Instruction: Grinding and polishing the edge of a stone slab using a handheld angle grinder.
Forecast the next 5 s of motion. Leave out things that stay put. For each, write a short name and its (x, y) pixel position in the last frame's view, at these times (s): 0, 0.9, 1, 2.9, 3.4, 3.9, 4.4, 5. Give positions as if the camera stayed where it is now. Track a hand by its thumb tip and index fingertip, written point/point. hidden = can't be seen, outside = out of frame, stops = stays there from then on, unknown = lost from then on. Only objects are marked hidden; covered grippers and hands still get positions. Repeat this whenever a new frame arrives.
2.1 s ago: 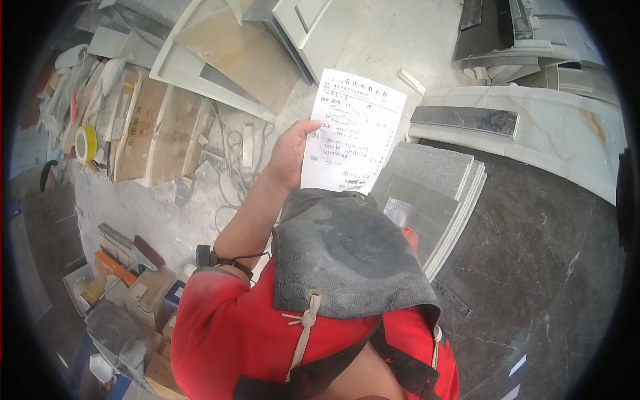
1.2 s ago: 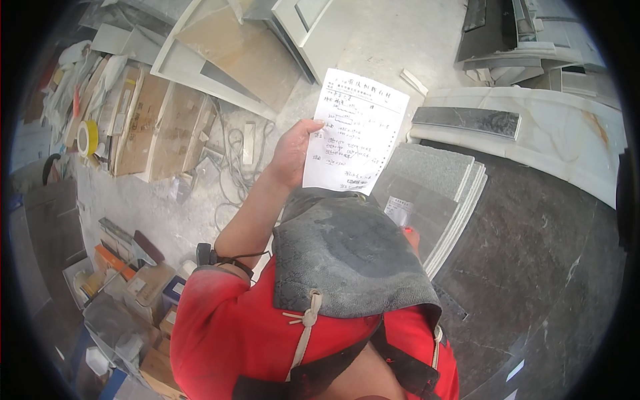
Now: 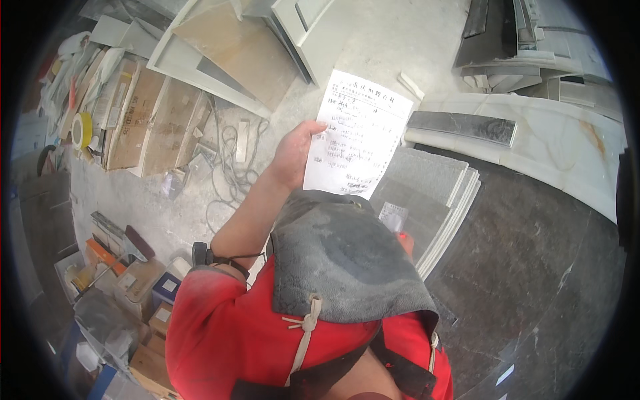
white order sheet with handwritten notes: (356, 137) (348, 127) (348, 127) outside outside hidden hidden hidden
white order sheet with rectangle sketches: (392, 217) (392, 210) (392, 211) (483, 69) (508, 17) (508, 8) (510, 0) outside
small red-orange tape measure: (403, 236) (405, 229) (405, 230) (495, 78) (514, 22) (518, 15) outside outside
left hand: (321, 123)/(350, 122) (314, 114)/(343, 115) (314, 114)/(343, 115) outside outside unknown
right hand: (395, 231)/(396, 234) (396, 224)/(398, 228) (396, 225)/(398, 228) (488, 71)/(487, 76) (509, 17)/(509, 21) (513, 10)/(514, 14) outside/(507, 0) outside

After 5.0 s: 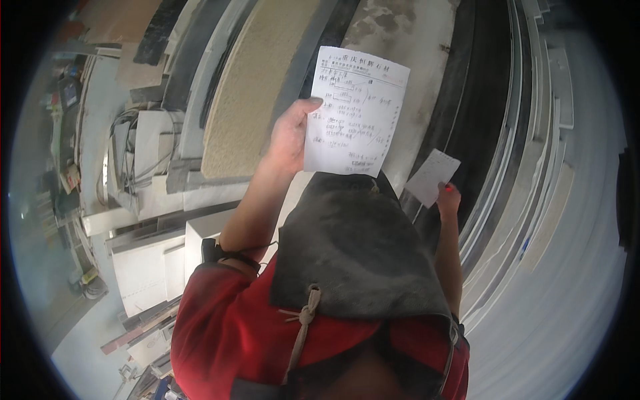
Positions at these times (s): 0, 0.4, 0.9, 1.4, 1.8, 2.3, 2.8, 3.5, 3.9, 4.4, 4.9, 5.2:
white order sheet with handwritten notes: (355, 112) (406, 1) outside outside outside outside outside outside (369, 42) (372, 152) (370, 213) (347, 249)
white order sheet with rectangle sketches: (432, 177) (456, 131) (475, 84) (459, 49) (471, 59) outside outside outside (366, 14) (359, 103) (369, 171) (343, 213)
small red-orange tape measure: (449, 188) (468, 140) (481, 90) (474, 55) (464, 21) outside outside outside (350, 9) (338, 118) (344, 176) (318, 219)
left hand: (313, 101)/(344, 100) outside outside outside outside outside outside (396, 2)/outside (384, 61)/(367, 53) (394, 172)/(375, 166) (395, 229)/(378, 230) (369, 260)/(356, 277)
right hand: (440, 182)/(440, 187) (441, 200)/(442, 201) (477, 84)/(475, 89) (466, 52)/(466, 57) (466, 63)/(467, 67) outside outside outside (365, 18)/(356, 29) (361, 128)/(350, 136) (356, 187)/(354, 184) (329, 230)/(331, 225)

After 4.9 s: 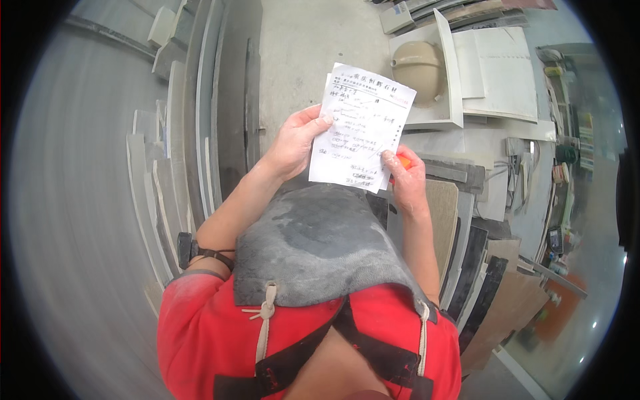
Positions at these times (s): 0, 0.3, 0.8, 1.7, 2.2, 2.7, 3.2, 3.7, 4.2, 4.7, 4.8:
white order sheet with handwritten notes: (361, 128) (364, 78) (380, 12) outside outside outside outside hidden hidden hidden hidden
white order sheet with rectangle sketches: (386, 176) (391, 121) (409, 40) hidden hidden hidden hidden hidden hidden hidden hidden
small red-orange tape measure: (402, 161) (406, 109) (417, 33) hidden hidden hidden hidden hidden hidden hidden hidden
left hand: (329, 117)/(343, 109) (341, 68)/(338, 44) outside outside outside outside unknown
right hand: (384, 152)/(380, 154) (389, 98)/(384, 103) (401, 27)/(398, 31) unknown

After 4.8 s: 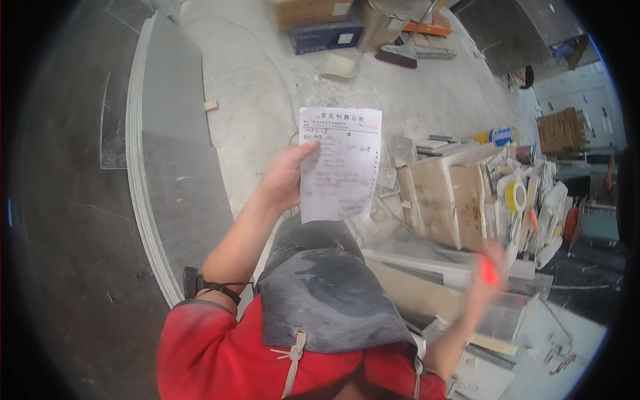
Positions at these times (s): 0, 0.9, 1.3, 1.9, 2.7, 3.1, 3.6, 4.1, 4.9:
white order sheet with handwritten notes: (339, 164) (391, 159) (404, 180) (403, 152) (426, 61) (455, 49) (495, 54) (520, 73) (545, 102)
small red-orange tape measure: (488, 270) (416, 227) (427, 202) (425, 179) (444, 82) (463, 67) (500, 69) (521, 82) (545, 108)
left hand: (312, 140)/(333, 140) (374, 138)/(384, 143) (398, 159)/(404, 164) (391, 131)/(398, 131) (419, 43)/(419, 47) (454, 37)/(454, 39) (494, 46)/(495, 48) (522, 68)/(522, 71) (547, 99)/(547, 102)
right hand: (477, 261)/(483, 251) (407, 220)/(406, 217) (420, 197)/(410, 187) (410, 172)/(407, 168) (434, 70)/(430, 70) (459, 58)/(455, 58) (496, 60)/(493, 62) (519, 76)/(517, 77) (544, 104)/(542, 105)

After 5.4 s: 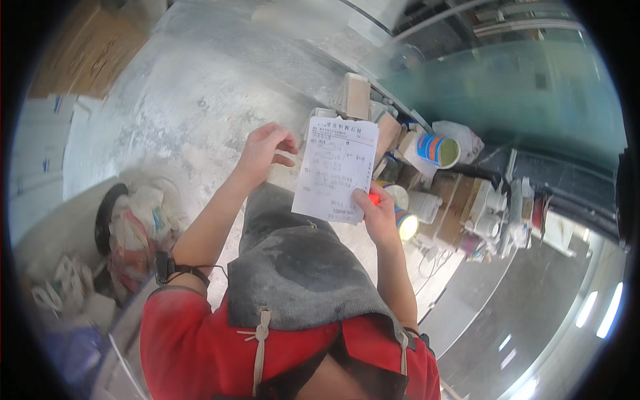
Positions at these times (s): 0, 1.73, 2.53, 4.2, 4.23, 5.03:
white order sheet with handwritten notes: (335, 170) (402, 174) (397, 161) (384, 166) (383, 165) (370, 175)
small red-orange tape measure: (374, 198) (398, 220) (397, 206) (389, 212) stops
left hand: (287, 133)/(290, 141) (368, 158)/(363, 162) (361, 148)/(361, 153) (349, 153)/(346, 154) (350, 153)/(346, 154) (365, 152)/(373, 160)
right hand: (355, 194)/(350, 185) (394, 201)/(391, 194) (391, 188)/(389, 181) (384, 193)/(378, 192) (384, 194)/(378, 192) (386, 199)/(383, 198)

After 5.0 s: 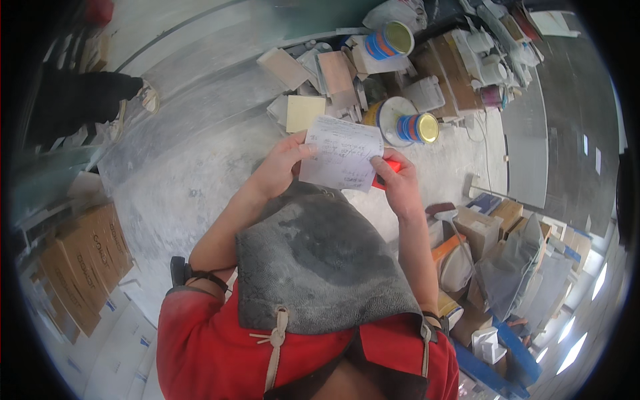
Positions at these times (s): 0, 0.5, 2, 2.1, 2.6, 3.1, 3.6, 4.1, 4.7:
white order sheet with handwritten notes: (340, 154) (416, 178) (514, 173) (519, 167) (530, 127) (538, 87) (535, 62) (526, 28) outside
white order sheet with rectangle sketches: hidden hidden hidden hidden hidden hidden hidden (524, 19) outside
small red-orange tape measure: (390, 168) (434, 211) (503, 212) (510, 202) (505, 175) (529, 117) (541, 69) (529, 33) outside
left hand: (316, 146)/(330, 138) (410, 159)/(418, 161) (517, 164)/(514, 166) (522, 157)/(519, 159) (531, 119)/(529, 122) (537, 80)/(535, 82) (534, 56)/(532, 57) (526, 22)/(524, 23) outside
right hand: (374, 158)/(371, 158) (427, 200)/(422, 201) (504, 207)/(502, 205) (512, 196)/(509, 195) (504, 171)/(502, 173) (506, 146)/(505, 150) (540, 65)/(538, 65) (528, 31)/(524, 30) outside

